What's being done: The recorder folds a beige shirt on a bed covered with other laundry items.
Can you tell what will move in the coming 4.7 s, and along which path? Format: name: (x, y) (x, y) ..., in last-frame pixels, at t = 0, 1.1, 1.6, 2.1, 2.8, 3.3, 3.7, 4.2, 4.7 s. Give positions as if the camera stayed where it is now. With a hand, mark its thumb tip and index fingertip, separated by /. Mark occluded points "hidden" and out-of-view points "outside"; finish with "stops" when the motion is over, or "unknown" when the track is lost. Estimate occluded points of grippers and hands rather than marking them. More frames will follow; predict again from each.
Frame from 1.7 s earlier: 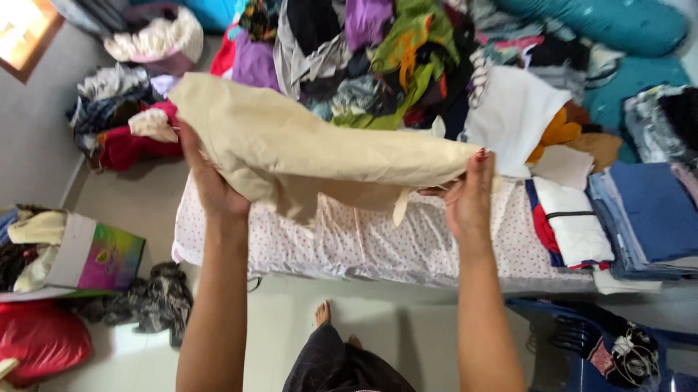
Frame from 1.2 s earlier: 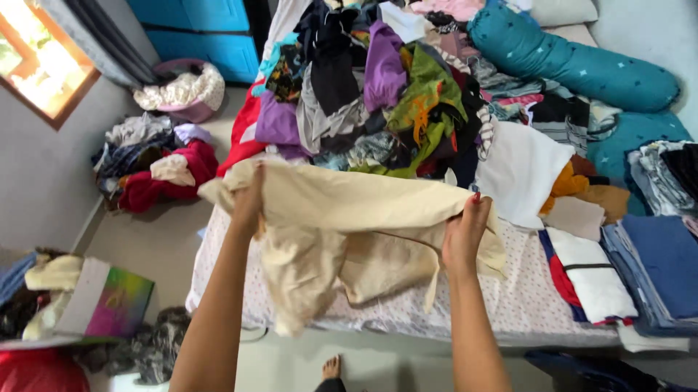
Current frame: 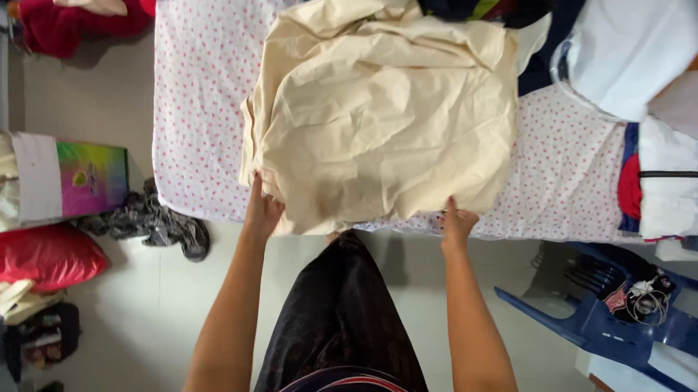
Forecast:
beige long-sleeved shirt: (382, 120) (375, 119) (385, 112) (373, 111) (374, 120) (371, 125) (357, 130) (364, 130) (351, 134)
left hand: (257, 176)/(273, 171) (308, 234)/(300, 189) (277, 175)/(293, 178) (306, 195)/(295, 202) (271, 171)/(244, 170) (237, 156)/(226, 166) (206, 162)/(209, 160) (244, 111)/(234, 98) (222, 87)/(208, 77)
right hand: (447, 200)/(464, 204) (359, 202)/(354, 194) (362, 197)/(374, 170) (411, 202)/(423, 187) (413, 199)/(431, 192) (291, 153)/(303, 148) (240, 131)/(250, 135) (294, 116)/(303, 109) (377, 92)/(387, 87)

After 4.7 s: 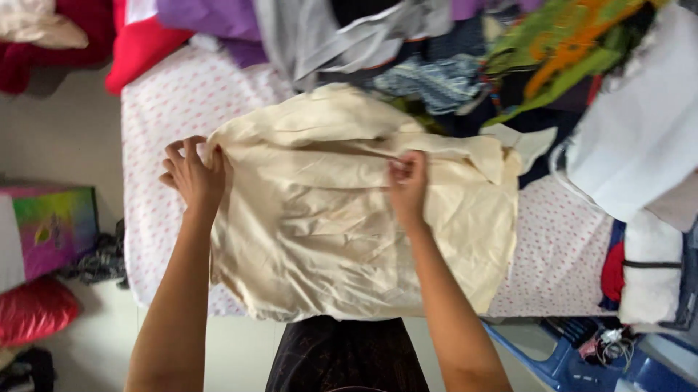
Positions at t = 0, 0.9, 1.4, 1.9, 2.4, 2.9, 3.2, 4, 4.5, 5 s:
beige long-sleeved shirt: (360, 207) (365, 187) (364, 180) (351, 175) (424, 197) (439, 192) (434, 192) (380, 160) (373, 159) (365, 156)
left hand: (219, 151)/(204, 140) (197, 94)/(187, 78) (343, 208)/(342, 191) (463, 155)/(467, 141) (512, 85)/(504, 89) (521, 80)/(513, 89) (528, 84)/(520, 95) (387, 184)/(389, 179) (265, 226)/(240, 224) (232, 245)/(217, 250)
right hand: (389, 164)/(401, 161) (519, 118)/(531, 112) (493, 203)/(514, 211) (474, 224)/(497, 231) (475, 242)/(482, 250) (513, 195)/(526, 194) (492, 164)/(494, 171) (496, 207)/(511, 207) (429, 270)/(435, 257) (427, 281)/(429, 268)

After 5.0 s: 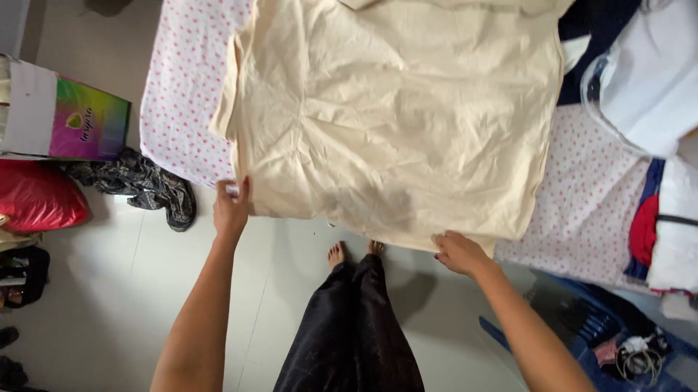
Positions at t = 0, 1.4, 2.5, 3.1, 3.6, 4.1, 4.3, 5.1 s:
beige long-sleeved shirt: (393, 114) (407, 114) (408, 116) (405, 99) (411, 114) (410, 110) stops
left hand: (248, 181)/(233, 185) (271, 173)/(280, 184) (293, 183)/(284, 194) (311, 152)/(334, 157) (331, 157)/(350, 160) (295, 167)/(305, 166) (280, 155)/(289, 153) (331, 147)/(330, 140)
right hand: (437, 258)/(441, 246) (484, 214)/(481, 213) (351, 214)/(346, 213) (433, 198)/(427, 196) (399, 208)/(387, 216) (484, 204)/(484, 207) (509, 198)/(496, 206) (438, 179)/(448, 175)

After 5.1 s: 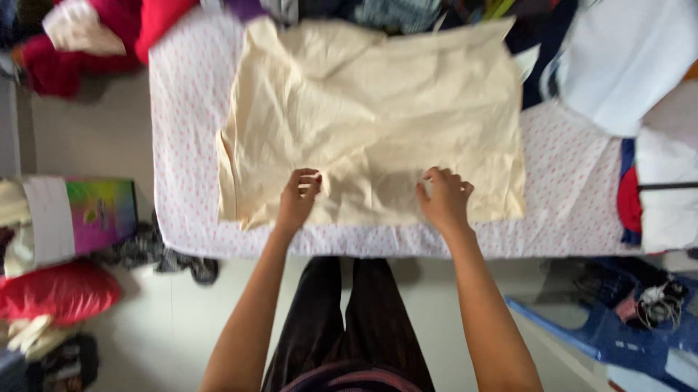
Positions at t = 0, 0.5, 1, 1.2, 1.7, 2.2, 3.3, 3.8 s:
beige long-sleeved shirt: (373, 131) (369, 139) (378, 137) (375, 142) (376, 145) (378, 139) (358, 145) (361, 138)
left hand: (317, 181)/(315, 173) (315, 185)/(308, 174) (284, 219)/(279, 211) (281, 209)/(275, 201) (253, 216)/(248, 206) (246, 217)/(238, 208) (329, 183)/(316, 180) (374, 218)/(374, 186)
right hand: (420, 185)/(427, 180) (403, 188)/(409, 185) (444, 175)/(452, 155) (454, 168)/(460, 165) (390, 213)/(411, 209) (404, 224)/(410, 222) (430, 194)/(446, 171) (484, 200)/(509, 192)

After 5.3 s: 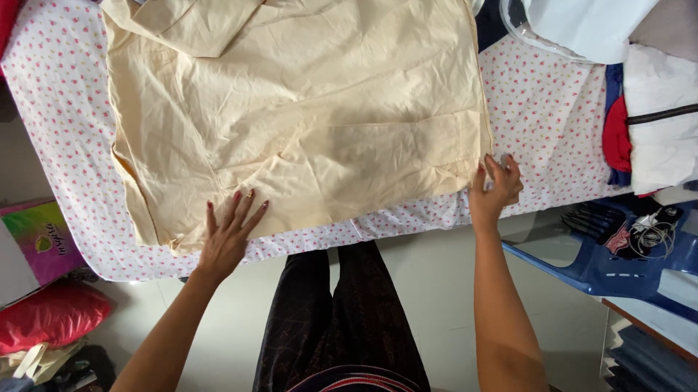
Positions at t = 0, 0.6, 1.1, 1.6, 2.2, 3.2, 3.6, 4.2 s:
beige long-sleeved shirt: (300, 114) (303, 114) (307, 116) (293, 116) (292, 126) (303, 156) (296, 162) (297, 162)
left hand: (250, 239)/(267, 204) (225, 230)/(262, 200) (204, 243)/(226, 207) (226, 234)/(245, 203) (249, 233)/(241, 204) (146, 160)/(97, 153) (126, 167)/(115, 171) (136, 129)/(119, 132)
right hand: (476, 171)/(485, 159) (498, 177)/(505, 177) (443, 188)/(464, 164) (400, 206)/(373, 178) (366, 208)/(356, 190) (449, 89)/(467, 86) (468, 76)/(489, 72) (397, 52)/(400, 25)

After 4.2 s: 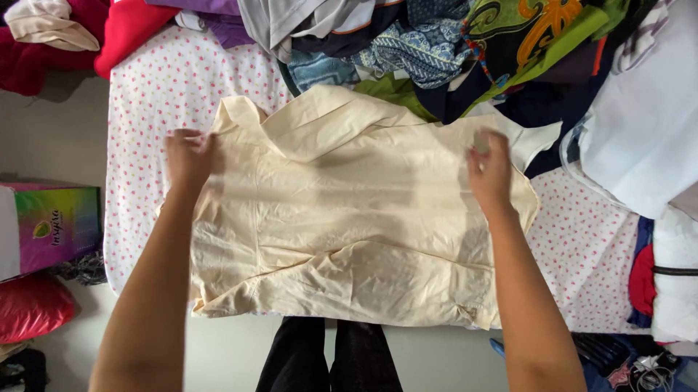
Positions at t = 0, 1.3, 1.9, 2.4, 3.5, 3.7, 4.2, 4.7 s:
beige long-sleeved shirt: (354, 212) (360, 245) (342, 247) (337, 247) (340, 236) (339, 234) (346, 238) (335, 238)
left hand: (214, 138)/(196, 135) (229, 254)/(214, 271) (253, 272)/(234, 241) (255, 263)/(254, 253) (229, 181)/(208, 175) (225, 189)/(203, 178) (212, 188)/(195, 177) (320, 253)/(333, 234)
right hand: (472, 151)/(482, 132) (478, 254)/(477, 246) (422, 246)/(428, 235) (362, 197)/(354, 195) (452, 202)/(471, 205) (444, 208)/(466, 202) (477, 202)/(489, 193) (470, 217)/(481, 219)

